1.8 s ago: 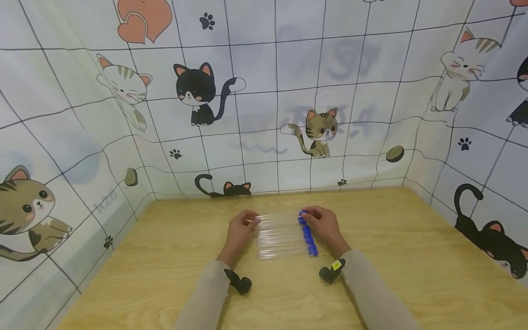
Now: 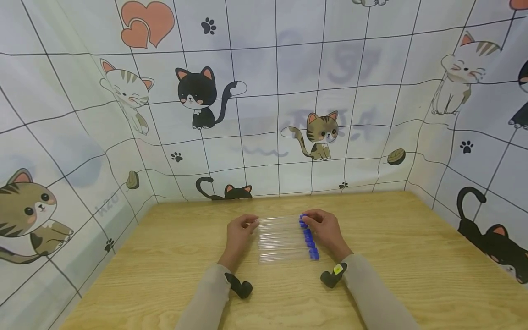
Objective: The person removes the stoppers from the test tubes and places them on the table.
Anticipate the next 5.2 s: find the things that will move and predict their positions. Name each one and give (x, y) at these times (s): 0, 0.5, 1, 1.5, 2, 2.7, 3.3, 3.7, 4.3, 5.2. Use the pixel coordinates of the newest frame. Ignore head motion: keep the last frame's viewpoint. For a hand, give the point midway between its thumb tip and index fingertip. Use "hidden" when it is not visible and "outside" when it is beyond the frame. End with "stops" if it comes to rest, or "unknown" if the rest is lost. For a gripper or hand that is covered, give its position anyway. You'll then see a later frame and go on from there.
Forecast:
blue stopper: (304, 216) (304, 216) (303, 217) (304, 216) (304, 216) (305, 214) (315, 211) (310, 217) stops
right hand: (307, 217) (306, 217) (305, 218) (306, 217) (306, 217) (308, 215) (318, 211) stops

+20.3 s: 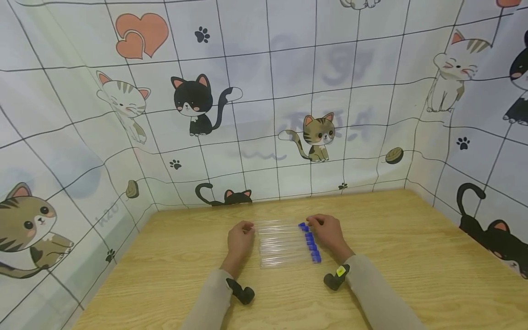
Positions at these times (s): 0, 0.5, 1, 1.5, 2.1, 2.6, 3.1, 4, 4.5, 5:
blue stopper: (302, 225) (302, 225) (302, 225) (302, 223) (310, 223) (320, 221) (320, 221) hidden hidden hidden

